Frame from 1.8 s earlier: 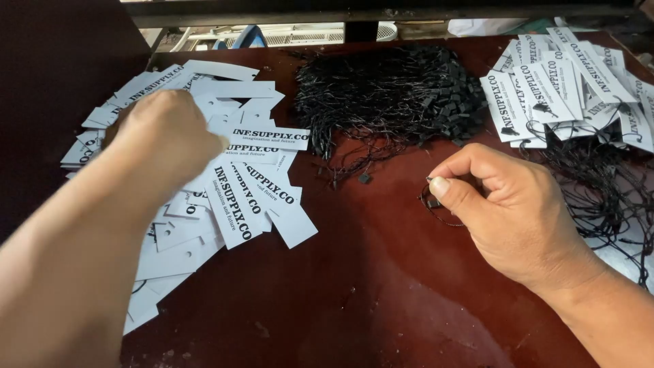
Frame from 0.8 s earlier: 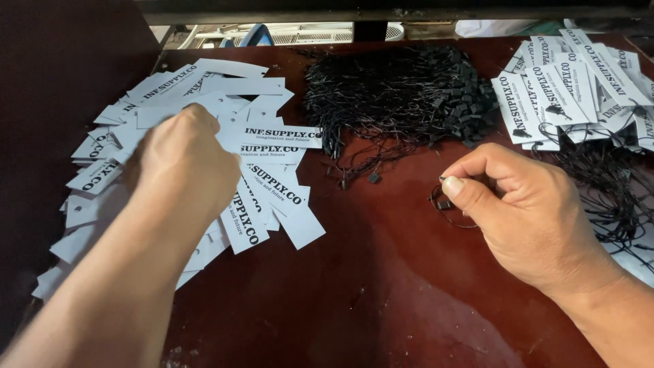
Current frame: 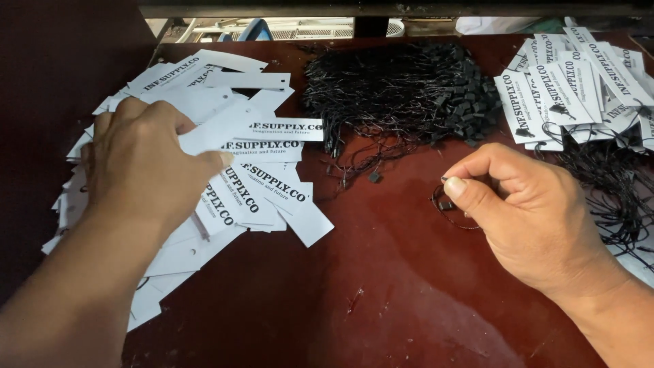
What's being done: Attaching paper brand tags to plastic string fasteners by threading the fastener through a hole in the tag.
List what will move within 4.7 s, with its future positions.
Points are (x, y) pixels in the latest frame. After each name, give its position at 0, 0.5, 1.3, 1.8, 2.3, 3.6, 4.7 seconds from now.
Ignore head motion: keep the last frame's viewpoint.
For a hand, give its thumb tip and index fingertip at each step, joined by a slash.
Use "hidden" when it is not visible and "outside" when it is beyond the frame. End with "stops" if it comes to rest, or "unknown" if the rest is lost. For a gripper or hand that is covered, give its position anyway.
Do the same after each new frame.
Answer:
white paper brand tag: (220, 128) (261, 114) (439, 203) (435, 204) (442, 205) (434, 233) (453, 245)
black string fastener: (446, 203) (445, 203) (458, 178) (451, 198) (452, 198) (456, 184) (464, 182)
left hand: (228, 155)/(187, 130) (244, 150)/(239, 140) (444, 232)/(456, 178) (425, 232)/(444, 175) (435, 230)/(453, 169) (444, 166)/(461, 179) (476, 197)/(476, 178)
right hand: (453, 184)/(451, 193) (453, 183)/(451, 191) (461, 183)/(464, 182) (463, 182)/(459, 186) (462, 180)/(455, 188) (453, 189)/(452, 192) (470, 199)/(464, 207)

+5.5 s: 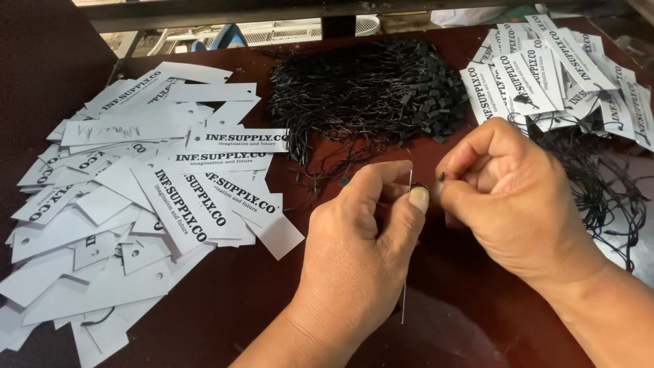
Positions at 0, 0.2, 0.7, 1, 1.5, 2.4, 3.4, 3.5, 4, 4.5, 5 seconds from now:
white paper brand tag: (407, 250) (405, 253) (403, 250) (402, 249) (400, 241) (398, 247) (412, 280) (447, 270) (475, 271) (406, 257) (406, 257)
black string fastener: (431, 184) (425, 183) (420, 180) (418, 176) (418, 175) (419, 182) (422, 188) (427, 192) (413, 187) (418, 186) (424, 186)
left hand: (418, 195)/(411, 171) (415, 193)/(411, 175) (420, 191)/(426, 184) (416, 192)/(426, 183) (411, 187)/(418, 175) (402, 188)/(420, 197) (411, 195)/(409, 202) (428, 209)/(423, 203) (421, 197)/(402, 215) (419, 192)/(422, 188) (409, 179)/(413, 219)
right hand: (437, 191)/(448, 176) (426, 182)/(433, 175) (420, 181)/(427, 178) (417, 178)/(422, 182) (422, 176)/(429, 188) (417, 189)/(423, 198) (415, 207)/(423, 205) (434, 198)/(425, 202) (436, 201)/(428, 199) (420, 193)/(428, 208) (422, 187)/(434, 211)

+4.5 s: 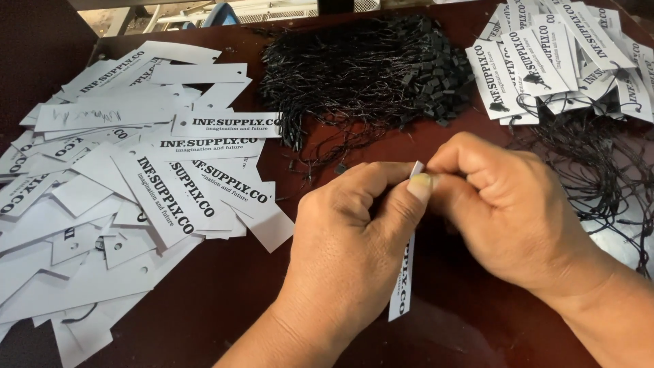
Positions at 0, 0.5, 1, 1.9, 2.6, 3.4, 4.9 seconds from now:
white paper brand tag: (407, 250) (406, 249) (421, 250) (502, 265) (463, 274) outside (601, 43)
black string fastener: (420, 174) (427, 173) hidden hidden hidden (626, 53) (591, 67)
left hand: (423, 180)/(426, 175) (411, 166)/(415, 209) (417, 176)/(432, 179) (425, 187)/(423, 195) (421, 196)/(404, 214) (423, 230)/(412, 236) (428, 219)/(420, 224)
right hand: (422, 181)/(430, 197) (424, 175)/(437, 200) (427, 174)/(434, 200) (432, 174)/(425, 198) (443, 197)/(420, 204) (618, 67)/(633, 60) (508, 160)/(494, 144)

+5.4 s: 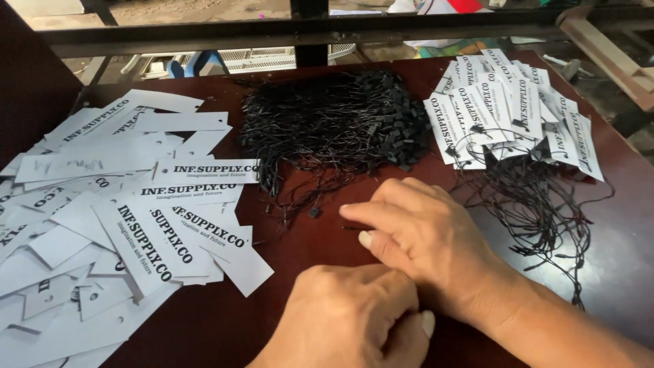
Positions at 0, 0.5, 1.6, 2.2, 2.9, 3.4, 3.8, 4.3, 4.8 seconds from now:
black string fastener: hidden hidden (356, 177) (431, 182) (442, 182) (381, 213) (355, 224) (362, 222) (364, 221)
white paper brand tag: (137, 244) (137, 244) (137, 244) (137, 244) (137, 244) (137, 244) (137, 244) (105, 240) (67, 234)
left hand: (418, 312)/(387, 324) (387, 269)/(377, 293) (331, 194)/(311, 201) (398, 198)/(414, 137) (309, 136)/(319, 136) (341, 196)/(349, 197) (354, 210)/(351, 178) (204, 223)/(236, 183) (231, 264)/(231, 218)
right hand: (365, 231)/(346, 209) (360, 227)/(319, 195) (402, 200)/(402, 192) (448, 180)/(444, 169) (487, 164)/(492, 141) (428, 185)/(419, 173) (350, 236)/(345, 223) (364, 215)/(367, 225) (368, 215)/(368, 224)

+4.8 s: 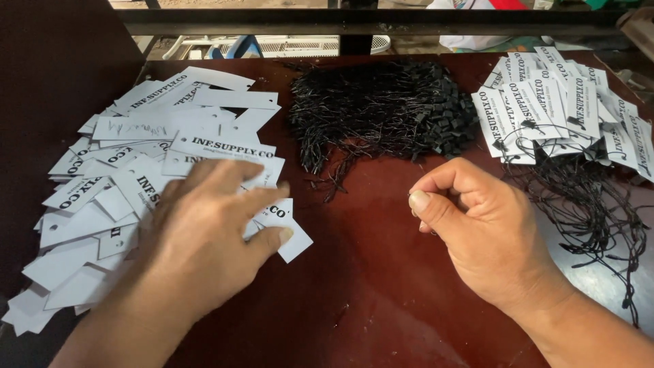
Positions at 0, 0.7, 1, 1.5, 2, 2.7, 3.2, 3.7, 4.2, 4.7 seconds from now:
black string fastener: (413, 204) (410, 206) (419, 206) (443, 174) (403, 220) (439, 174) (431, 181) (419, 196) (410, 196) (508, 147)
white paper brand tag: hidden (311, 180) (397, 182) (394, 144) (368, 160) (423, 222) (420, 229) (469, 264) (432, 276) (555, 90)
white paper brand tag: (143, 189) (142, 247) (161, 259) stops
left hand: (283, 233)/(283, 191) (340, 194)/(335, 145) (399, 203)/(413, 123) (376, 167)/(318, 123) (357, 162)/(356, 158) (402, 233)/(431, 181) (407, 237)/(427, 177) (410, 206)/(411, 210) (391, 206)/(388, 210) (399, 220)/(401, 223)
right hand: (418, 198)/(417, 208) (414, 199)/(413, 209) (423, 207)/(420, 201) (446, 176)/(446, 169) (402, 221)/(403, 217) (439, 178)/(441, 182) (430, 188)/(431, 195) (418, 204)/(408, 213) (409, 216)/(413, 190) (514, 147)/(501, 145)

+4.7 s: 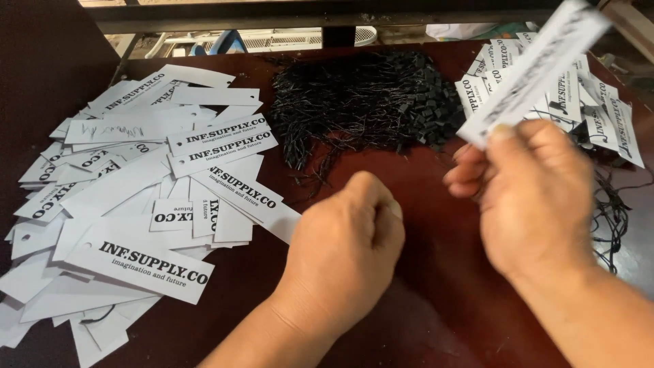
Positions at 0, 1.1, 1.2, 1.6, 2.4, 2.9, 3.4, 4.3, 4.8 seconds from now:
black string fastener: (488, 134) (599, 118) (575, 124) (585, 124) (562, 114) (546, 107) stops
white paper brand tag: (533, 74) (636, 53) (601, 55) (601, 76) (559, 83) (531, 87) stops
left hand: (383, 213)/(385, 216) (492, 225)/(485, 155) (533, 196)/(465, 103) (506, 199)/(495, 225) (293, 182)/(304, 188) (296, 188)/(298, 195) (367, 221)/(335, 198) (341, 198)/(327, 186) (337, 201)/(327, 191)
right hand: (496, 134)/(483, 132) (607, 117)/(616, 110) (585, 124)/(590, 119) (597, 119)/(602, 119) (517, 128)/(507, 112) (406, 176)/(394, 161) (421, 172)/(415, 162) (410, 176)/(402, 140) (406, 178)/(398, 141)

